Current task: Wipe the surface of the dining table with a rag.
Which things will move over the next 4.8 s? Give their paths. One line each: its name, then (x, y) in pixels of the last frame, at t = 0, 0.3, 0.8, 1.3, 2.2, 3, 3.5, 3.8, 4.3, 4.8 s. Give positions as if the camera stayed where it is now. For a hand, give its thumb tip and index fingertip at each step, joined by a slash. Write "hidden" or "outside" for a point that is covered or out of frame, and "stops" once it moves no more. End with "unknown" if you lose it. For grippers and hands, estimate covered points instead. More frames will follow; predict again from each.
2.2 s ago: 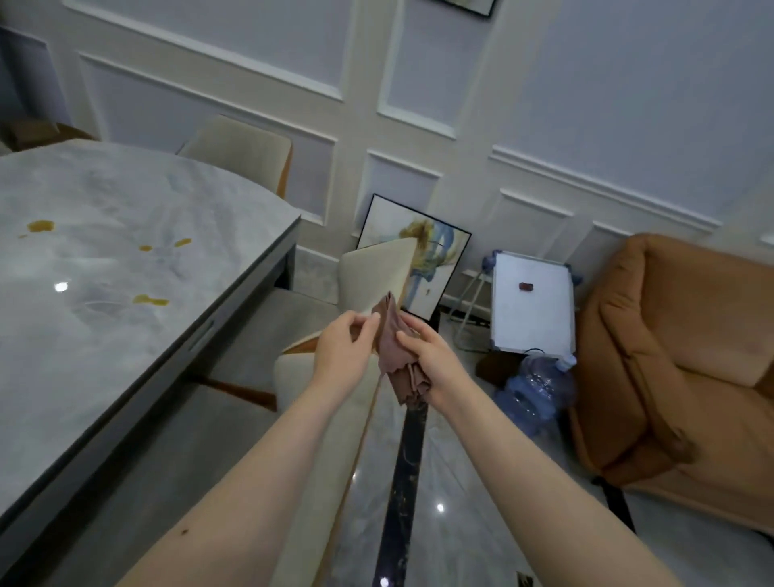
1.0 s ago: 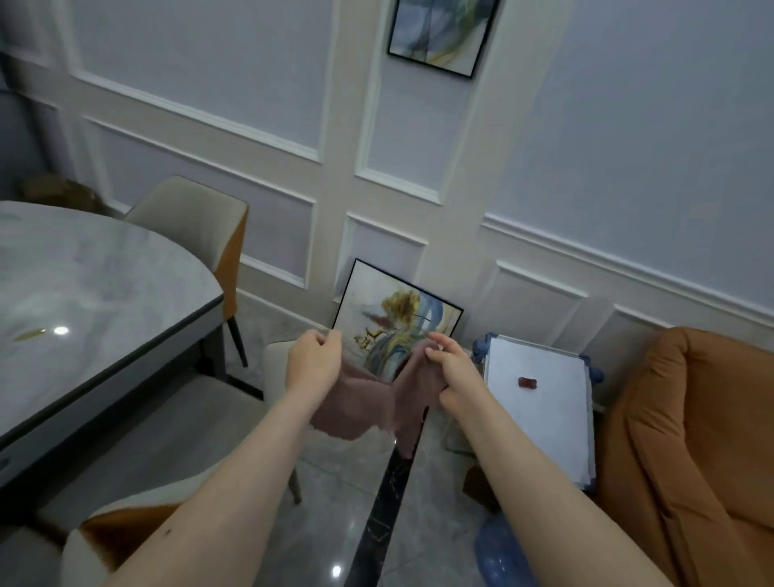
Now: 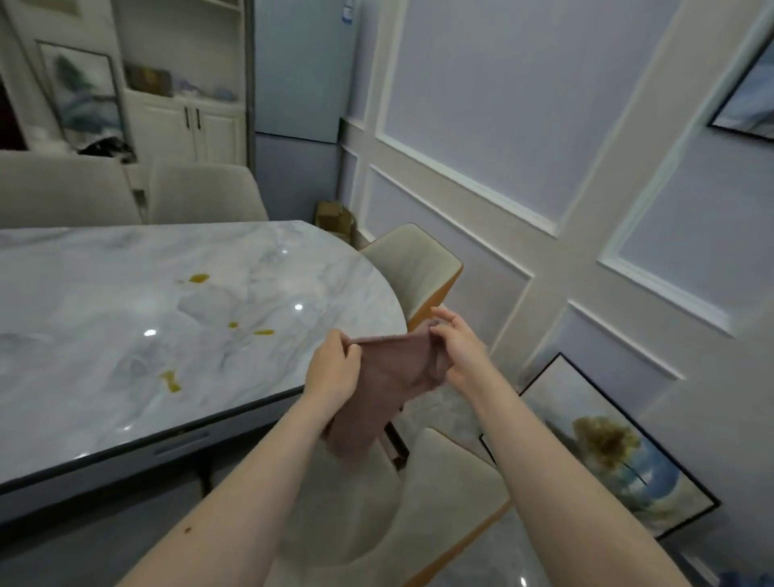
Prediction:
mauve cloth rag: (385, 378) (325, 364) (238, 365) (196, 371) (193, 348) (101, 376) (238, 367) (281, 349) (250, 344) (220, 339)
left hand: (351, 342)/(350, 346) (292, 322)/(294, 323) (202, 343)/(206, 343) (138, 387)/(114, 379) (85, 399)/(66, 392) (30, 430)/(12, 423) (128, 390)/(122, 385) (197, 352)/(172, 342) (186, 353)/(170, 350) (182, 352)/(168, 348)
right hand: (432, 329)/(428, 312) (326, 341)/(328, 328) (241, 334)/(248, 340) (187, 365)/(192, 358) (160, 357)/(166, 337) (60, 395)/(57, 370) (217, 379)/(216, 365) (256, 359)/(261, 337) (227, 356)/(222, 336) (192, 352)/(188, 332)

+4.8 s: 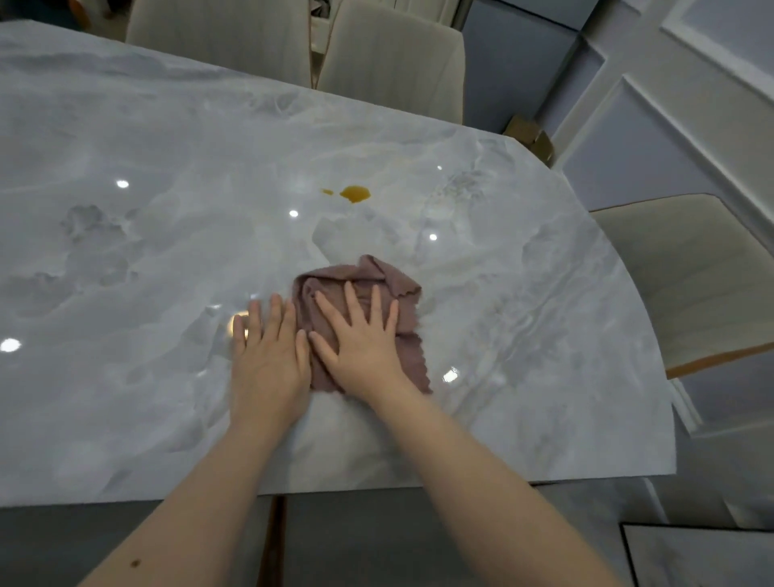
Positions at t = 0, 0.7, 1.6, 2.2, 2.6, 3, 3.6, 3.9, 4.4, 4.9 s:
mauve cloth rag: (360, 324) (377, 363) (424, 398) outside outside outside outside (735, 296) (586, 231) (468, 223)
left hand: (299, 334)/(283, 310) (288, 323)/(278, 298) (267, 364)/(268, 344) (649, 497)/(664, 475) outside outside outside (696, 268)/(706, 259) (559, 230)/(537, 219) (449, 229)/(411, 214)
right hand: (313, 334)/(318, 293) (335, 377)/(334, 331) (387, 406)/(385, 367) (711, 535)/(682, 508) outside outside outside (734, 266)/(706, 263) (583, 204)/(570, 203) (467, 202)/(455, 187)

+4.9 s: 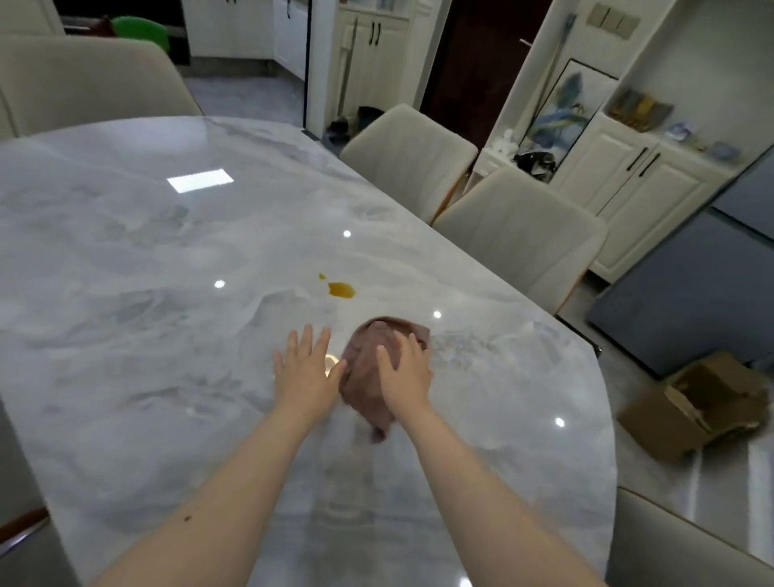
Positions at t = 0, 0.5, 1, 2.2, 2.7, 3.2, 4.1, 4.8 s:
mauve cloth rag: (377, 367) (384, 337) (340, 279) (374, 363) (290, 361) (308, 344) outside outside
left hand: (341, 355)/(322, 321) (293, 314)/(283, 293) (289, 319)/(276, 301) (278, 324)/(270, 309) (239, 383)/(228, 371) (220, 398)/(213, 382) (268, 571)/(277, 577) outside
right hand: (380, 344)/(396, 330) (357, 320)/(373, 300) (318, 277)/(305, 262) (347, 369)/(331, 350) (251, 374)/(238, 351) (269, 344)/(269, 319) outside outside

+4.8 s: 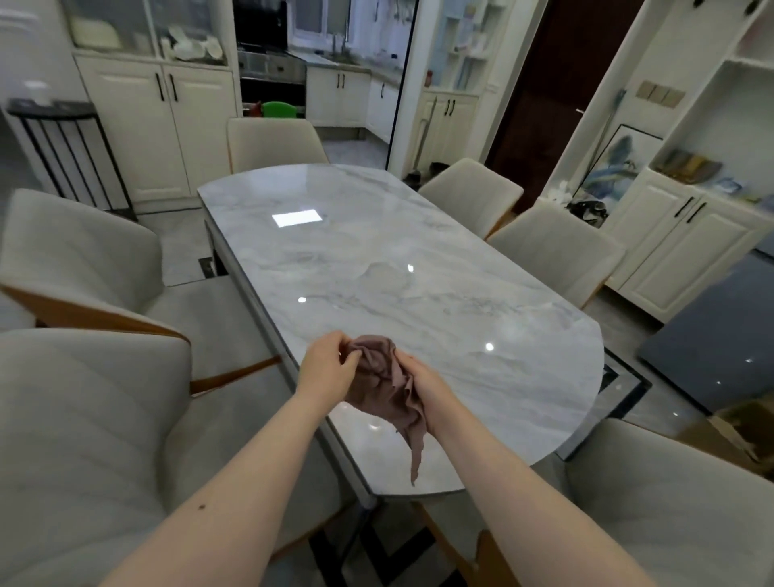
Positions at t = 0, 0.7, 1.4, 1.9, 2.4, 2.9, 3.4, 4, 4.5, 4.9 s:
mauve cloth rag: (385, 390) (436, 488) outside outside outside outside outside outside outside outside
left hand: (357, 350)/(354, 352) (447, 416)/(442, 419) outside outside outside outside outside outside outside outside
right hand: (394, 353)/(377, 358) (485, 473)/(462, 470) outside outside outside outside outside outside outside outside

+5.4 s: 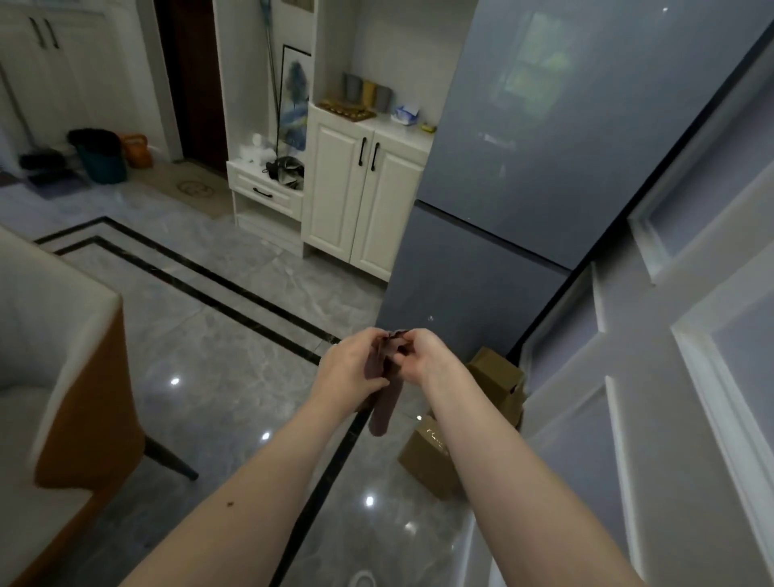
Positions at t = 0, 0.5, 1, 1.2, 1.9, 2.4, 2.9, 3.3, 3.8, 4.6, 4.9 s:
mauve cloth rag: (385, 381) (363, 264) (328, 195) (339, 171) (396, 107) (429, 83) (421, 116) (421, 139) (422, 133) (430, 139) (442, 141)
left hand: (388, 380)/(387, 338) (345, 236)/(356, 219) (310, 167)/(325, 162) (320, 149)/(332, 148) (386, 80)/(392, 78) (422, 56)/(428, 52) (419, 98)/(420, 97) (418, 124)/(421, 119) (414, 135)/(415, 132) (419, 129)/(420, 128) (439, 132)/(445, 133)
right hand: (401, 343)/(396, 336) (376, 240)/(371, 238) (355, 180)/(351, 180) (364, 158)/(360, 156) (421, 92)/(420, 93) (451, 64)/(452, 60) (442, 110)/(438, 111) (431, 125)/(439, 133) (429, 139)/(426, 139) (433, 138)/(438, 141) (440, 138)/(446, 137)

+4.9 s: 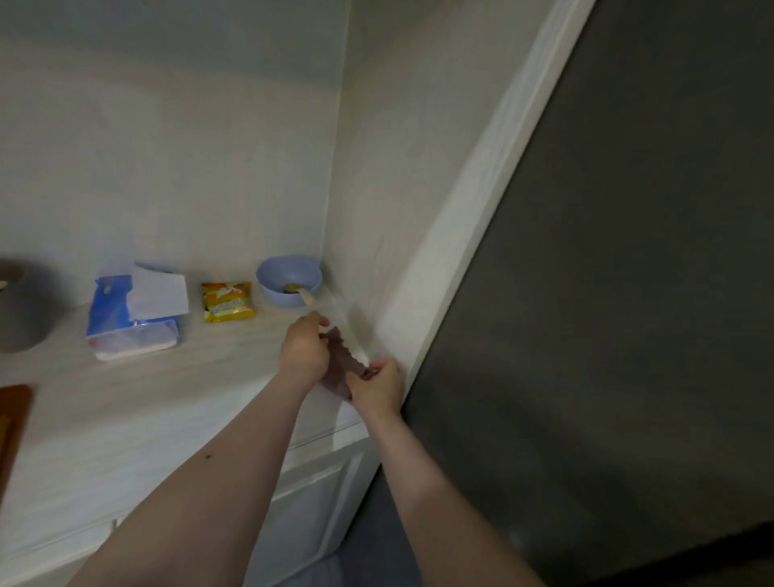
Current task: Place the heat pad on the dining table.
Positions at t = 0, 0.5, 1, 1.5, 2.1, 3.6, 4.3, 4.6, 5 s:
mauve cloth rag: (342, 363) (326, 366) (329, 378) (329, 378) (329, 378) (329, 378) hidden hidden hidden
stack of wooden heat pads: (10, 430) (10, 430) (10, 430) outside outside outside hidden hidden hidden
left hand: (315, 341)/(324, 328) (287, 368)/(300, 358) (41, 466)/(51, 444) outside outside unknown
right hand: (350, 376)/(367, 367) (333, 386)/(336, 377) (133, 457)/(142, 432) outside outside outside unknown

